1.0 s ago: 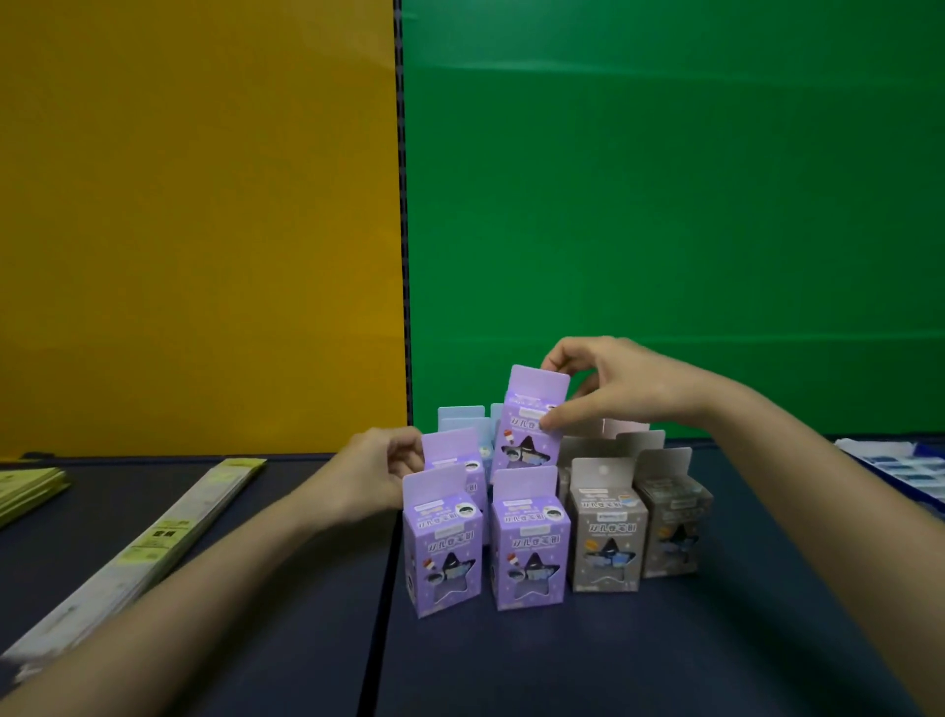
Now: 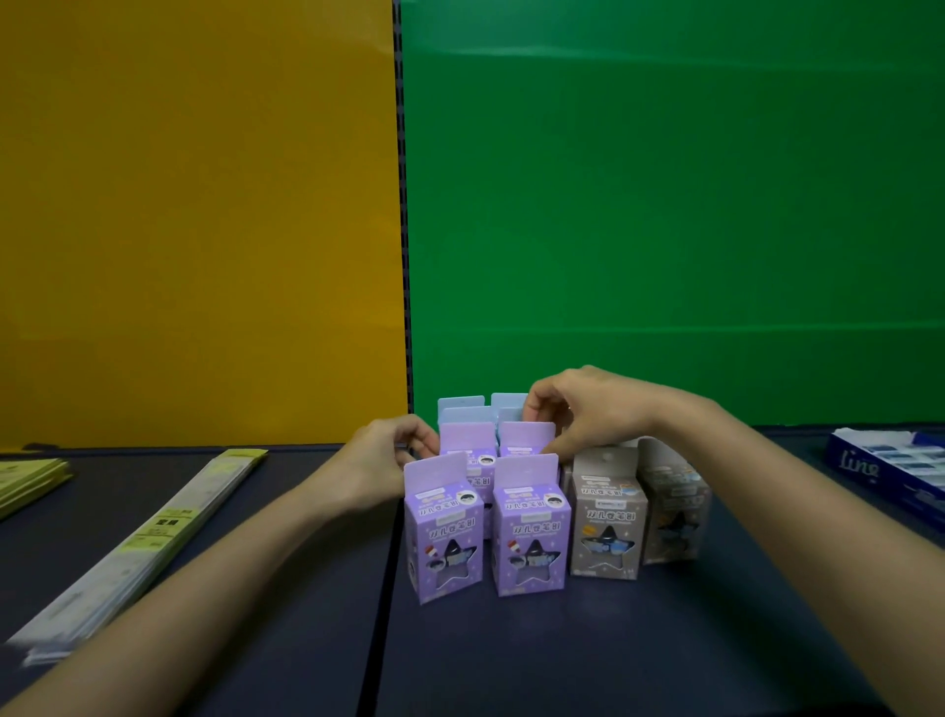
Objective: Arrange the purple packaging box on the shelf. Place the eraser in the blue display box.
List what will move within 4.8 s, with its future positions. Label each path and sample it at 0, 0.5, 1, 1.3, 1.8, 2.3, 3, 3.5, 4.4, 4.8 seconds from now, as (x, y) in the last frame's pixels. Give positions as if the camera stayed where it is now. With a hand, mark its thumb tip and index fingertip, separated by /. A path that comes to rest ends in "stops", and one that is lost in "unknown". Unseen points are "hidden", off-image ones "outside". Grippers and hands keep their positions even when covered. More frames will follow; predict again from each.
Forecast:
purple packaging box: (446, 534) (443, 536) (464, 534) (469, 523) (471, 518) (469, 509) stops
left hand: (450, 480)/(442, 451) (437, 573)/(421, 498) (454, 555)/(440, 506) (462, 539)/(446, 493) (463, 534)/(441, 489) (398, 546)/(393, 525) (57, 692)/(111, 655) outside outside unknown
right hand: (539, 457)/(523, 428) (528, 517)/(513, 447) (529, 516)/(513, 439) (527, 502)/(515, 430) (532, 502)/(515, 428) (577, 478)/(561, 465) (290, 623)/(275, 624) outside outside outside

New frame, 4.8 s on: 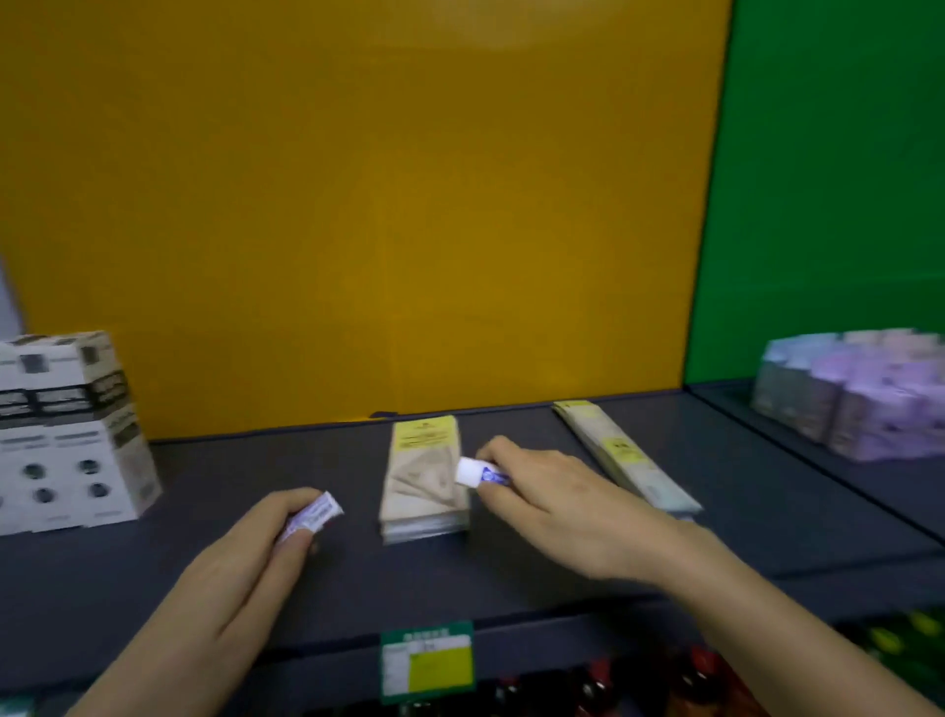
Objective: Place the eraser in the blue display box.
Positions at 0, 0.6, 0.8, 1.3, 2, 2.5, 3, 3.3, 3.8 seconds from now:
white eraser with blue sleeve: (516, 559) outside outside outside outside outside outside outside outside
white eraser with blue sleeve: (486, 475) outside outside outside outside outside outside stops
right hand: (467, 475)/(487, 484) outside outside outside outside outside outside outside outside

